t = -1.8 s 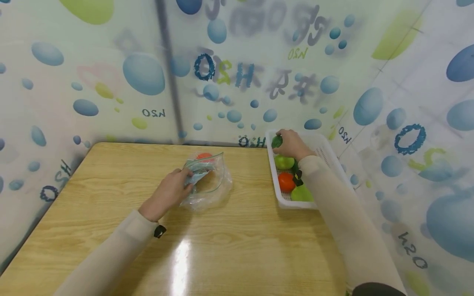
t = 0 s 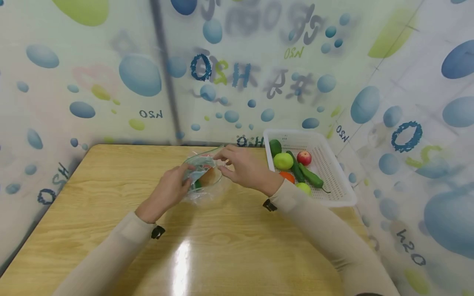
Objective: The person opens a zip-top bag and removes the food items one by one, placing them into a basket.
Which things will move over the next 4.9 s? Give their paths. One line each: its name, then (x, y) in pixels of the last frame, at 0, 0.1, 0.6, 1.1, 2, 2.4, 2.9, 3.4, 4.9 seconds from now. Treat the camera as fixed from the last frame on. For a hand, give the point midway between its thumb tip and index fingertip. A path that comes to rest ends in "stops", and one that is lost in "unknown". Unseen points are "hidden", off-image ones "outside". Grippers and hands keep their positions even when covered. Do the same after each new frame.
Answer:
right hand: (213, 164) (207, 169) (200, 180) (200, 186) (196, 190) stops

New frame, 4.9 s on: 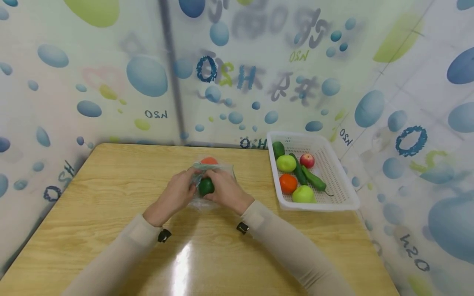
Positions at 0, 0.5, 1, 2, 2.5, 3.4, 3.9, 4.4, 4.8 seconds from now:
dark green avocado: (206, 186) (208, 182) (214, 177) (236, 164) (256, 158) (292, 159) (312, 172) (323, 193) (321, 195)
left hand: (193, 178) (194, 178) (192, 177) (189, 176) (185, 175) (182, 175) (180, 175) (182, 175) (186, 174)
right hand: (199, 187) (202, 183) (207, 179) (229, 166) (249, 159) (287, 160) (308, 176) (316, 190) (310, 184)

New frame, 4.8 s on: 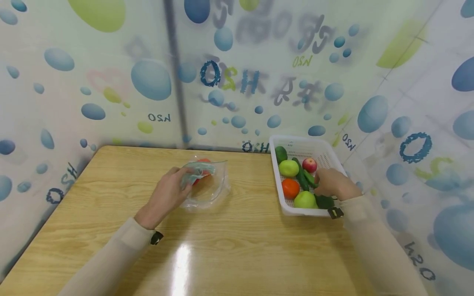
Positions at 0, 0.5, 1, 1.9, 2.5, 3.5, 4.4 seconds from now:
small dark red fruit: (197, 180) hidden hidden hidden hidden (202, 187) (207, 187)
right hand: (313, 189) (290, 176) (261, 174) (214, 185) (201, 189) stops

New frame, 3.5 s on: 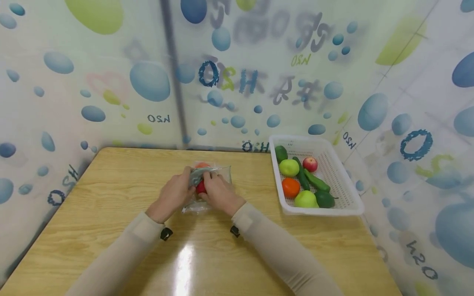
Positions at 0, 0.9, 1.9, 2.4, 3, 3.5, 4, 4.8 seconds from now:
small dark red fruit: (201, 187) (207, 187) (224, 176) (246, 170) (276, 172) (293, 188) (291, 194) (291, 196)
right hand: (198, 186) (199, 187) (217, 177) (239, 170) (270, 172) (285, 188) (283, 196) (274, 182)

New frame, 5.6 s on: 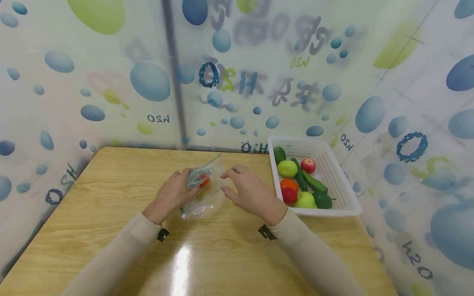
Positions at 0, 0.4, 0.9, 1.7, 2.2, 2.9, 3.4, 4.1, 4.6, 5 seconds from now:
clear zip-top bag: (203, 189) (201, 191) (202, 194) (203, 194) (205, 195) (209, 197) (209, 197) (207, 197) (208, 195) (209, 193)
orange-red tomato: (201, 179) (201, 179) (200, 180) (205, 186) (207, 192) (212, 194) (213, 194) (214, 188) (223, 181) (231, 177)
left hand: (192, 179) (190, 186) (189, 183) (192, 179) (195, 182) (200, 185) (200, 186) (197, 184) (197, 181) (195, 180)
right hand: (217, 185) (200, 189) (204, 193) (203, 186) (205, 189) (207, 197) (209, 196) (210, 189) (218, 182) (225, 177)

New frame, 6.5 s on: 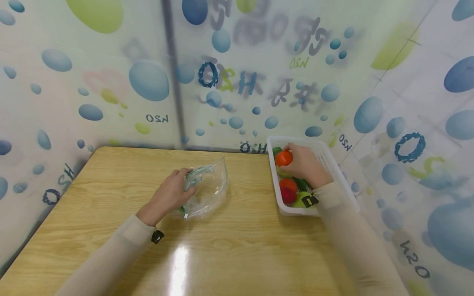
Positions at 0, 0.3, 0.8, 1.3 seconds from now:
orange-red tomato: (284, 158) (286, 161) (284, 165) (284, 173)

